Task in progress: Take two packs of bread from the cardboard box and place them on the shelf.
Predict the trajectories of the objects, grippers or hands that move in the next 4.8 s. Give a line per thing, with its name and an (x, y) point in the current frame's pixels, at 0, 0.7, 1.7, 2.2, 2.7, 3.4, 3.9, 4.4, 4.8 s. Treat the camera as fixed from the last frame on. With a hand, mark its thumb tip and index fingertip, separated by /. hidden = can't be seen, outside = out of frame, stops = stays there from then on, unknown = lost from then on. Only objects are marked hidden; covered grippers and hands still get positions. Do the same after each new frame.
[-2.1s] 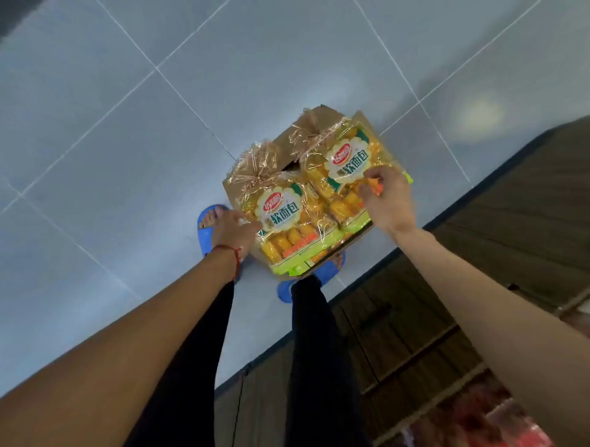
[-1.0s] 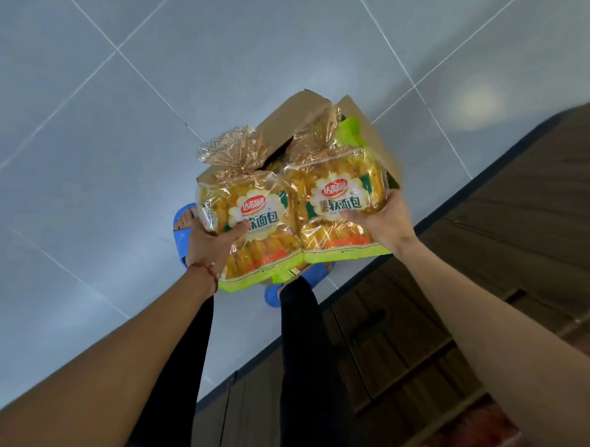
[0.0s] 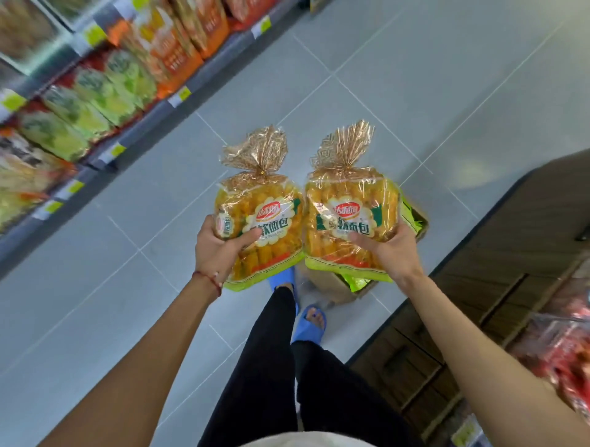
gold-tied bag of bread: (261, 224) (19, 211) outside outside outside outside outside outside outside
gold-tied bag of bread: (350, 219) (233, 134) outside outside outside outside outside outside outside
left hand: (260, 233)/(237, 218) (4, 239)/outside outside outside outside outside outside outside outside
right hand: (347, 237)/(369, 210) (244, 176)/(273, 111) outside outside outside outside outside outside outside

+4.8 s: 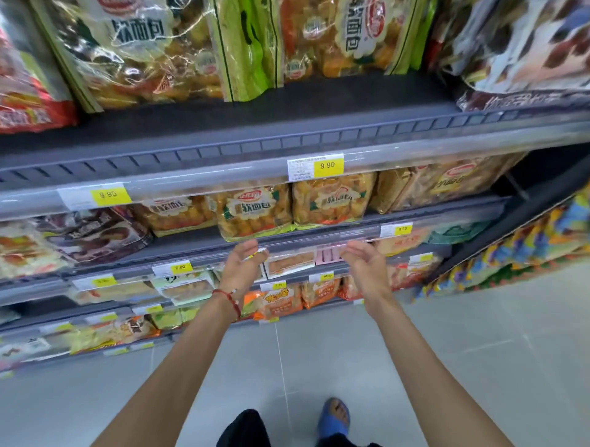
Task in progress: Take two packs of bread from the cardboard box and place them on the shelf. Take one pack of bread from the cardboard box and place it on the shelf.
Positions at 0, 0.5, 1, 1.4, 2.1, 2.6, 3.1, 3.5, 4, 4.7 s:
left hand: (267, 253)/(260, 245) (253, 340)/(261, 332) outside outside outside outside outside outside outside outside
right hand: (342, 253)/(344, 246) (302, 369)/(306, 357) outside outside outside outside outside outside outside outside

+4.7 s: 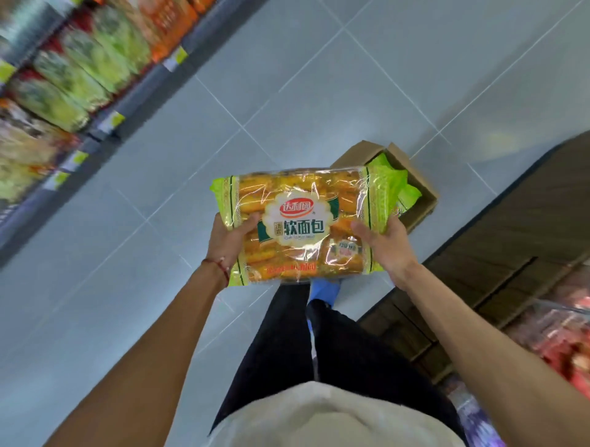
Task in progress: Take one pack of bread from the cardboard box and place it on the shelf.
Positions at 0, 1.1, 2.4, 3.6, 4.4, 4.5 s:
green-edged flat bread pack: (302, 224) outside hidden hidden hidden hidden
right hand: (348, 217)/(365, 203) outside unknown

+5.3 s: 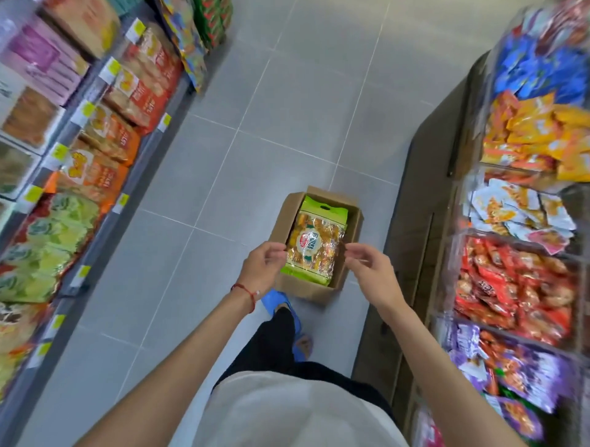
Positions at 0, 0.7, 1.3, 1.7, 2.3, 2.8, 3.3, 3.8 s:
green-edged flat bread pack: (313, 241) (313, 241) (308, 236) (308, 240) (310, 241) (284, 251) (266, 286) (197, 315)
left hand: (282, 256)/(286, 249) (306, 239)/(307, 236) (297, 250)/(289, 266) (300, 252)/(287, 271) (297, 250)/(285, 258) (260, 254)/(240, 266) (232, 301)/(209, 305) (139, 357)/(97, 362)
right hand: (351, 259)/(346, 247) (345, 221)/(340, 219) (323, 209)/(324, 202) (314, 213)/(319, 206) (322, 223)/(328, 216) (306, 233)/(317, 226) (297, 259)/(306, 240) (251, 258)/(249, 239)

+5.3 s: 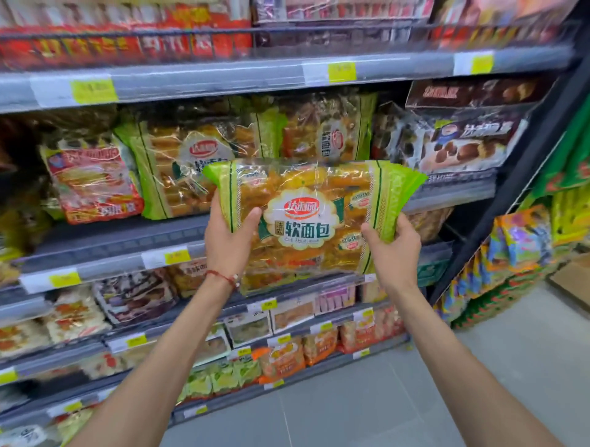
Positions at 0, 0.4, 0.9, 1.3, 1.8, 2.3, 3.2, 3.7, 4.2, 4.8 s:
green-edged flat bread pack: (304, 219) (324, 161) (331, 160) (332, 158) (331, 157) (326, 158) (323, 160) (334, 157) (334, 157) hidden
left hand: (258, 206)/(223, 185) (291, 148)/(275, 142) (312, 137)/(281, 135) (316, 142)/(284, 137) (317, 140)/(296, 129) (316, 142)/(277, 131) (318, 138)/(282, 137) (327, 198)/(313, 180) (323, 351)/(332, 334) outside
right hand: (367, 222)/(373, 216) (381, 147)/(401, 137) (377, 153)/(383, 139) (377, 145)/(388, 130) (376, 147)/(394, 131) (377, 155)/(396, 126) (371, 159)/(384, 124) (372, 206)/(370, 194) (354, 374)/(359, 357) outside

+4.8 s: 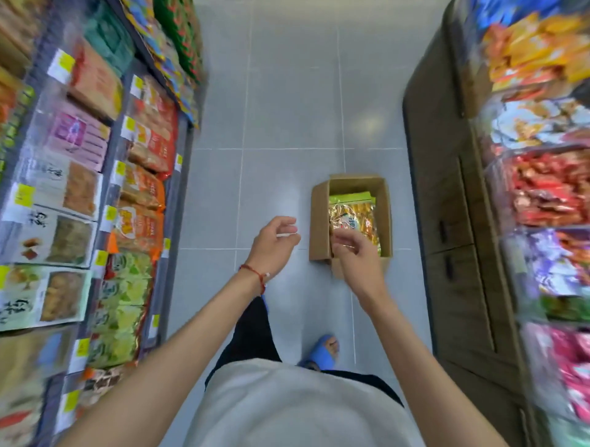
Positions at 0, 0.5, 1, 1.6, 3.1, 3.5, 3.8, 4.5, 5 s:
green-edged flat bread pack: (353, 221) (353, 221) (353, 221) (353, 221) (357, 218) (354, 231) (355, 241) (255, 267) outside
left hand: (295, 236)/(297, 222) (354, 234)/(354, 226) (353, 210)/(353, 211) (355, 229)/(356, 230) (347, 230)/(337, 237) (328, 239)/(318, 249) (332, 259)/(306, 267) (230, 312)/(169, 356) outside
right hand: (338, 248)/(333, 233) (402, 234)/(396, 224) (401, 202)/(394, 198) (380, 200)/(374, 202) (365, 193)/(364, 186) (374, 201)/(374, 191) (379, 211)/(372, 190) (275, 219)/(258, 181) (11, 153)/(11, 100)

